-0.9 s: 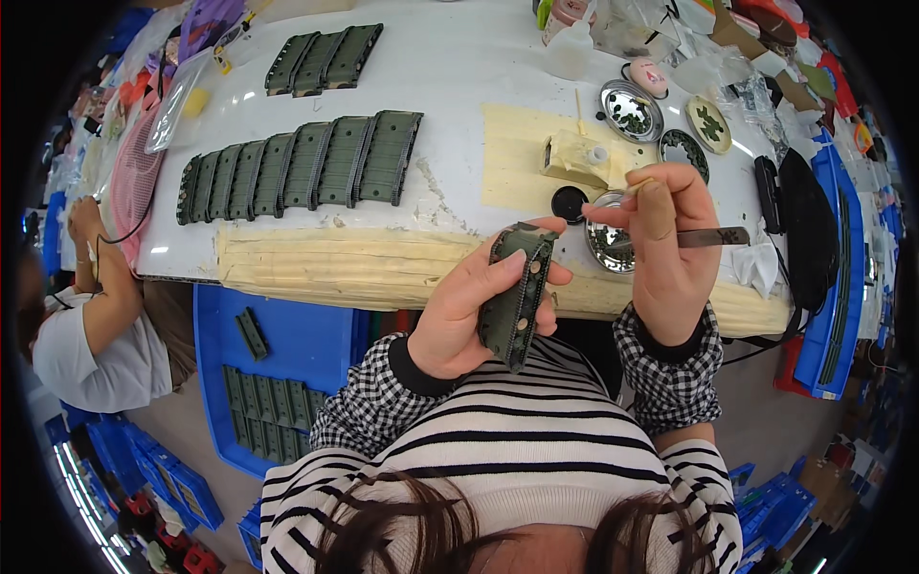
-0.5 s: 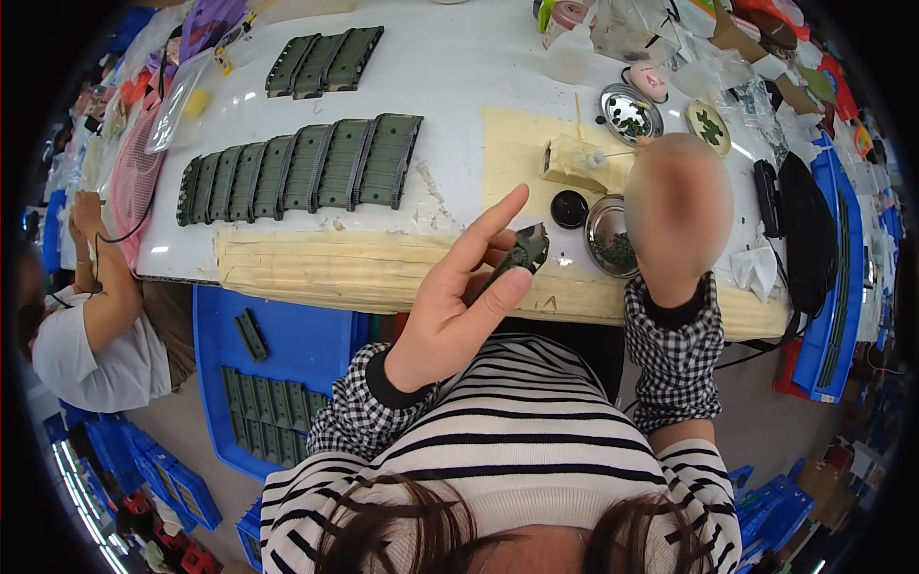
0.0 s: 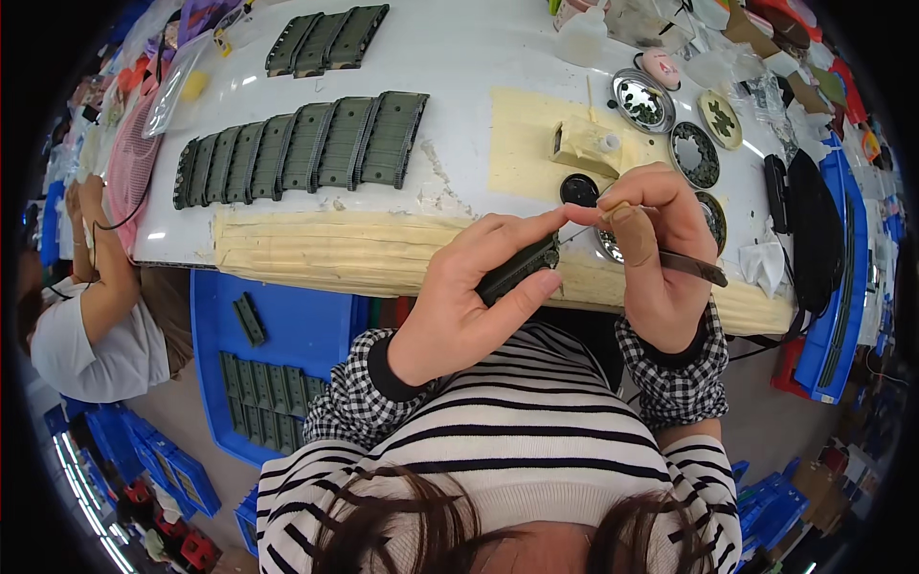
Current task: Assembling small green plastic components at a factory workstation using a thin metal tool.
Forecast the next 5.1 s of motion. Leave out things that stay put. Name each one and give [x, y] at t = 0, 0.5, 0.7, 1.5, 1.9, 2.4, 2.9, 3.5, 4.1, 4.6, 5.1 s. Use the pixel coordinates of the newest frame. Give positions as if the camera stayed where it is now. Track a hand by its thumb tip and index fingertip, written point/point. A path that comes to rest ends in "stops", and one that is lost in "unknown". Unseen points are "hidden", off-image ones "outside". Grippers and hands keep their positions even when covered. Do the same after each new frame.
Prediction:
green camouflage plastic model hull: [518, 268] [519, 233] [485, 230] [492, 224] [223, 158] [187, 167] [184, 172] stops
green camouflage plastic model hull: [286, 46] [286, 46] [286, 46] [286, 46] [286, 46] [286, 46] [291, 48] [301, 123] [500, 238] [561, 285] [550, 261]
metal tweezers: [672, 261] [706, 212] [663, 168] hidden hidden hidden [750, 293] [691, 251] [695, 239] [667, 260] [668, 288]
thin glue applicator stick: [595, 224] [639, 149] [617, 137] [611, 131] stops
left hand: [552, 282]/[559, 218] [508, 235]/[523, 196] [503, 224]/[503, 186] [524, 259]/[501, 202] [273, 150]/[225, 130] [213, 152]/[182, 146] [295, 33]/[280, 41] [269, 117]/[302, 95] [503, 228]/[517, 214] [546, 233]/[564, 280] [536, 224]/[554, 266]
right hand: [611, 210]/[606, 199] [655, 147]/[651, 142] [643, 154]/[636, 121] [644, 193]/[646, 162] [672, 206]/[668, 188] [671, 215]/[667, 201] [805, 309]/[723, 229] [653, 244]/[652, 227] [657, 228]/[652, 219] [616, 266]/[603, 249] [608, 285]/[604, 256]

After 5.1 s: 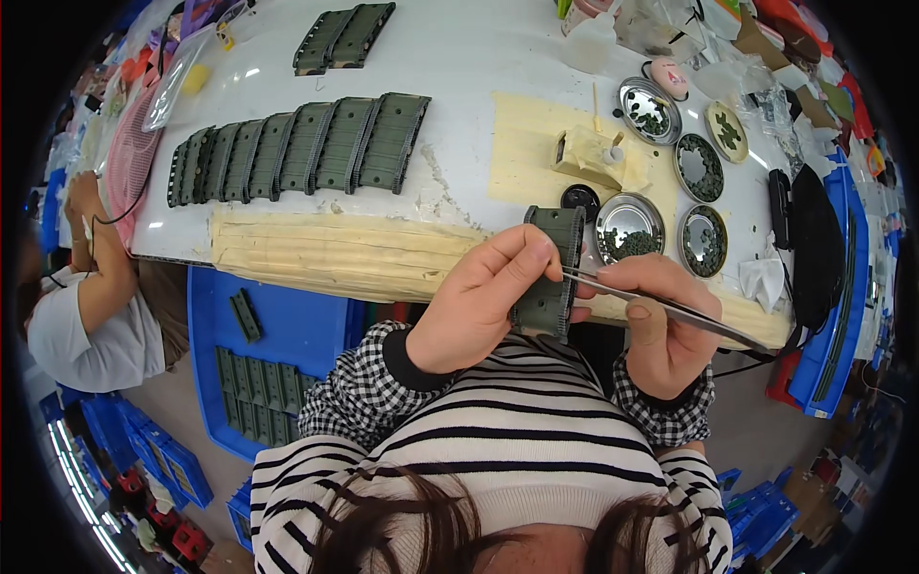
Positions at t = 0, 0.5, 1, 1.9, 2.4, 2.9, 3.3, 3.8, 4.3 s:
green camouflage plastic model hull: [549, 273] [547, 269] [540, 262] [488, 242] [470, 231] [476, 243] [486, 243] stops
metal tweezers: [666, 309] [651, 319] [650, 314] [654, 231] [656, 231] [676, 265] [650, 316] [647, 316] [635, 331]
left hand: [535, 236]/[552, 278] [531, 236]/[553, 270] [537, 243]/[554, 270] [501, 243]/[502, 184] [481, 228]/[488, 184] [470, 232]/[481, 191] [475, 225]/[489, 195] stops
right hand: [606, 302]/[603, 273] [586, 311]/[591, 274] [592, 303]/[589, 272] [618, 210]/[612, 204] [620, 210]/[614, 203] [644, 236]/[624, 227] [620, 300]/[587, 279] [603, 297]/[581, 273] [584, 304]/[573, 283]

